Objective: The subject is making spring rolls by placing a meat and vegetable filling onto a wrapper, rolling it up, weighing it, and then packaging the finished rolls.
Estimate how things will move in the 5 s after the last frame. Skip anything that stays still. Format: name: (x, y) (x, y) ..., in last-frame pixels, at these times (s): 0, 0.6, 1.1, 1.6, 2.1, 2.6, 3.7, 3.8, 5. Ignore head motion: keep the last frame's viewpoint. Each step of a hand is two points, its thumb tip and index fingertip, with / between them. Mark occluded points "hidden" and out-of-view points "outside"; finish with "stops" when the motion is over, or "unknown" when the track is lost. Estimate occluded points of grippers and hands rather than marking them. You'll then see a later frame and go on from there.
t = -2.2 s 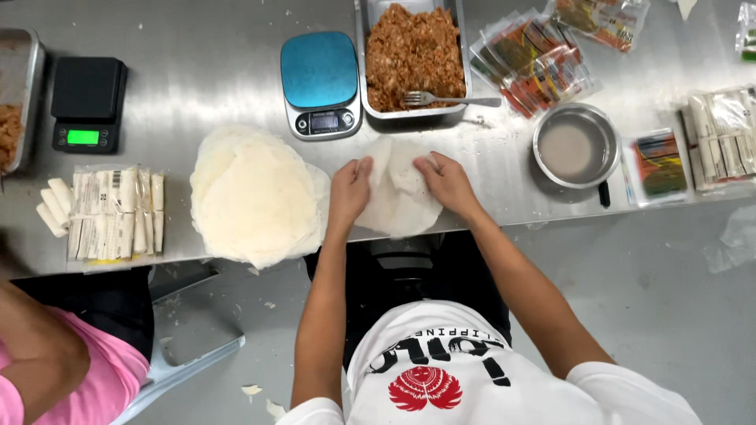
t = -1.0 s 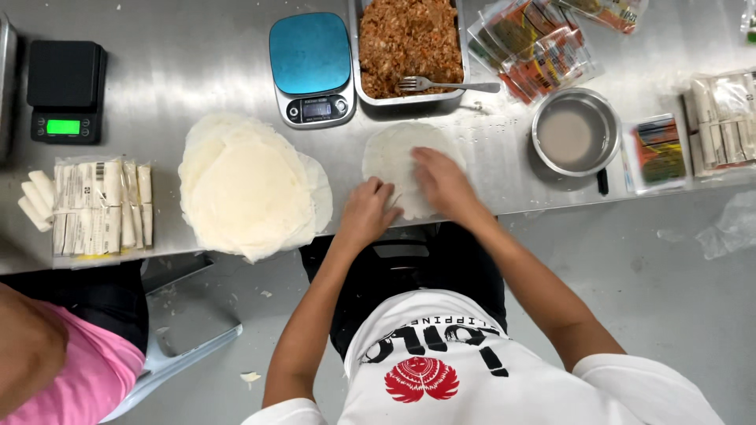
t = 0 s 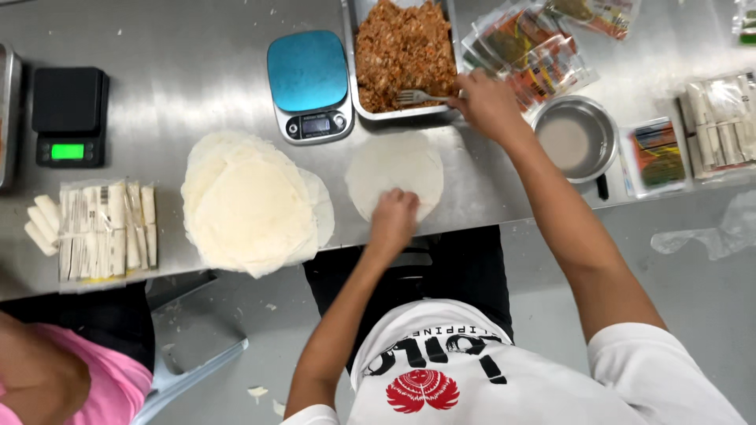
metal fork: (443, 99) (458, 103) (440, 205) (454, 90) stops
spring roll wrapper: (395, 177) (395, 177) (395, 177) (402, 175) (402, 172) (395, 170) (409, 162) stops
left hand: (414, 201)/(413, 200) (394, 206)/(394, 202) (393, 231)/(394, 222) (418, 189)/(415, 189) (398, 197)/(400, 194) (394, 202)/(401, 192) (402, 177)/(401, 177) (402, 180)/(403, 171) (399, 178)/(403, 165)
right hand: (456, 98)/(459, 88) (475, 115)/(476, 115) (462, 202)/(457, 200) (414, 151)/(409, 149) (428, 192)/(427, 189) (417, 194)/(402, 183) (416, 191)/(416, 185) (416, 187)/(417, 178) (426, 177)/(424, 170)

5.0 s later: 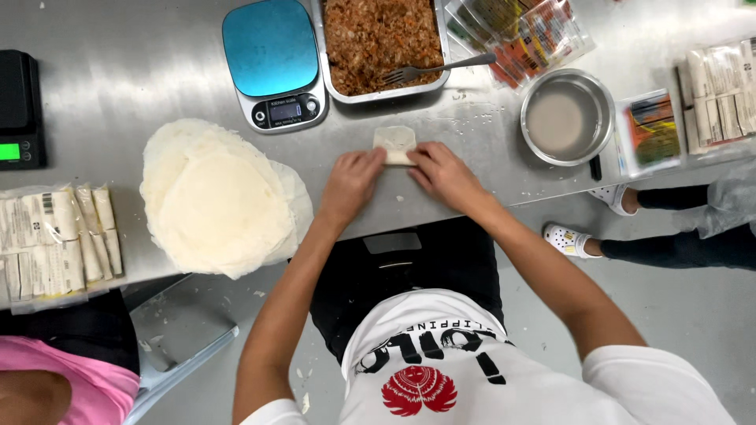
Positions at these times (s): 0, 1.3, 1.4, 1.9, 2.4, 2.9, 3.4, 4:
spring roll wrapper: (395, 149) (400, 159) (402, 153) (399, 141) (287, 48) (290, 39) stops
spring roll wrapper: hidden hidden hidden hidden hidden hidden (343, 172) (389, 167)
left hand: (382, 163)/(385, 149) (386, 157)/(387, 157) (390, 158)/(391, 159) (393, 152)/(398, 140) (295, 57)/(287, 59) (270, 197)/(255, 193) (367, 204)/(367, 174) (417, 200)/(408, 175)
right hand: (411, 161)/(409, 153) (413, 161)/(412, 158) (416, 166)/(412, 161) (403, 152)/(403, 145) (394, 160)/(387, 147) (389, 160)/(383, 148) (389, 157)/(383, 149) (441, 62)/(448, 48)

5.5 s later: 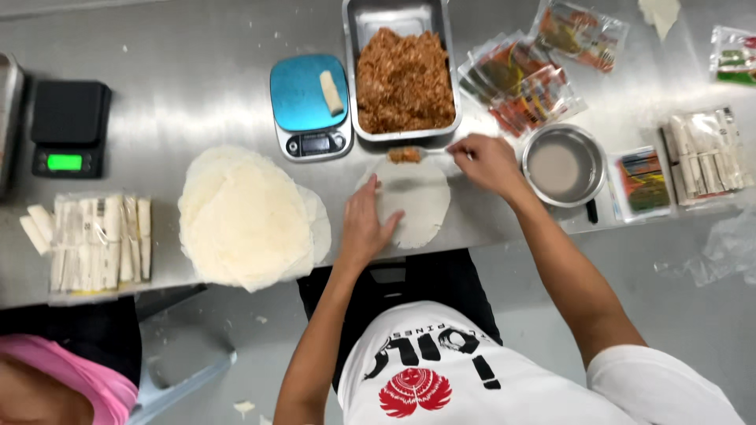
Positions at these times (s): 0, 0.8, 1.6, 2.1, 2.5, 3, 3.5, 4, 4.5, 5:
metal fork: (438, 151) (445, 109) (452, 117) stops
spring roll wrapper: (404, 201) (402, 184) (402, 185) (403, 186) (405, 184) (407, 184) (408, 188) (408, 205) (407, 195) (408, 182)
left hand: (398, 211)/(371, 174) (406, 197)/(401, 195) (395, 219)/(406, 202) (394, 212)/(403, 198) (394, 211)/(400, 201) (404, 179)/(399, 176) (400, 209)/(407, 201) (405, 220)/(410, 211) (396, 198)/(397, 193) (404, 190)/(408, 186)
right hand: (456, 155)/(448, 150) (454, 117)/(443, 114) (431, 218)/(422, 201) (415, 215)/(402, 207) (418, 213)/(417, 202) (413, 176)/(415, 173) (424, 208)/(424, 197) (419, 215)/(418, 183) (418, 202)/(421, 196) (421, 192)/(413, 184)

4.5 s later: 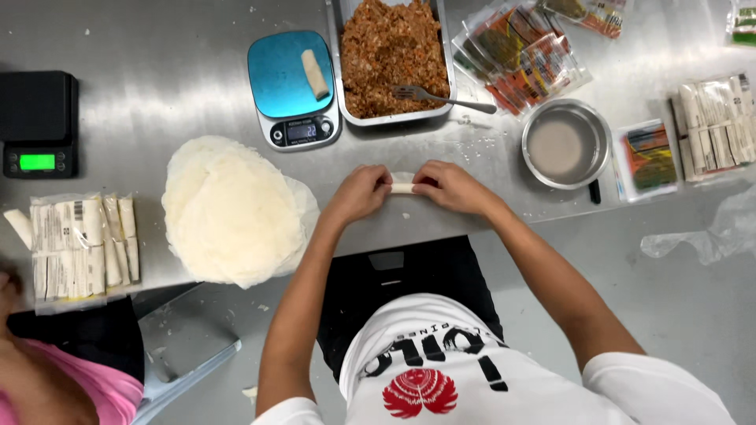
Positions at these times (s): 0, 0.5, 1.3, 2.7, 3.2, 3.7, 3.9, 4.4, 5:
metal fork: (444, 99) (444, 99) (444, 99) (444, 99) (443, 94) (433, 212) (438, 215) (442, 109) (442, 109)
spring roll wrapper: (402, 184) (401, 171) (302, 83) stops
spring roll wrapper: hidden hidden hidden (409, 184) (401, 191) (401, 191) (401, 191) (399, 178) (400, 171)
left hand: (390, 188)/(390, 182) (398, 180)/(402, 175) (278, 109)/(267, 107) (396, 212)/(393, 211) (437, 211)/(428, 178) (399, 235)/(370, 186) (413, 250)/(397, 205) (413, 206)/(413, 199) (399, 211)/(408, 192)
right hand: (413, 191)/(416, 185) (416, 181)/(407, 172) (407, 176)/(399, 165) (403, 168)/(398, 149) (457, 90)/(457, 95) (455, 211)/(450, 209) (464, 217)/(457, 214) (434, 167)/(434, 159) (438, 206)/(428, 193)

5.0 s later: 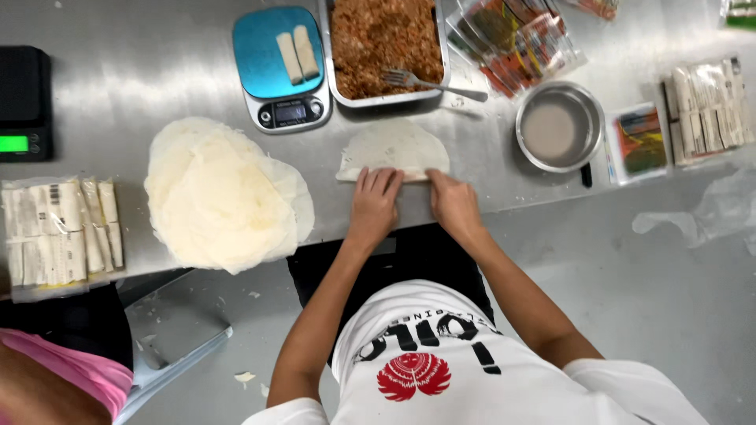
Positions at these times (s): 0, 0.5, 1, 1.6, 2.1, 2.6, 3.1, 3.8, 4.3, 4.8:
spring roll wrapper: (395, 155) (403, 153) (404, 176) (404, 167) (405, 172) (404, 163) (402, 157) (404, 173) (406, 169) (406, 147)
left hand: (393, 196)/(403, 176) (391, 193)/(407, 167) (397, 208)/(414, 197) (400, 183)/(398, 180) (397, 205)/(405, 196) (401, 183)/(401, 181) (389, 178)/(390, 166) (405, 194)/(405, 184) (390, 171)/(389, 170) (401, 159)/(403, 153)
right hand: (432, 192)/(422, 178) (417, 192)/(401, 180) (400, 180)/(394, 172) (415, 192)/(416, 186) (419, 203)/(419, 188) (414, 191)/(414, 184) (419, 179)/(419, 173) (407, 189)/(404, 155) (420, 175)/(421, 172) (417, 160)/(410, 153)

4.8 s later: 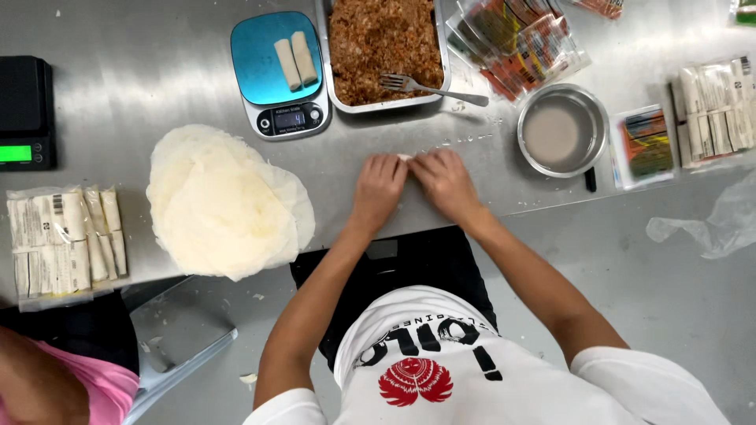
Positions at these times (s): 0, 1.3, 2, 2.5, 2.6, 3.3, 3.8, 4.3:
metal fork: (433, 91) (433, 91) (433, 91) (433, 91) (433, 91) (410, 99) (430, 201) (426, 95)
spring roll wrapper: (405, 159) (281, 80) stops
torn spring roll wrapper: hidden hidden (374, 201) (389, 193) (387, 190) (387, 190) (387, 190) (391, 172)
left hand: (400, 171)/(403, 165) (267, 224)/(265, 224) (353, 183)/(347, 179) (404, 220)/(405, 207) (391, 216)/(397, 205) (424, 208)/(414, 170) (396, 233)/(359, 175) (394, 190)/(389, 188)
right hand: (417, 172)/(410, 165) (403, 182)/(396, 179) (394, 193)/(385, 169) (405, 170)/(391, 160) (424, 131)/(424, 122) (426, 98)/(418, 97) (447, 210)/(437, 207) (431, 111)/(428, 109)

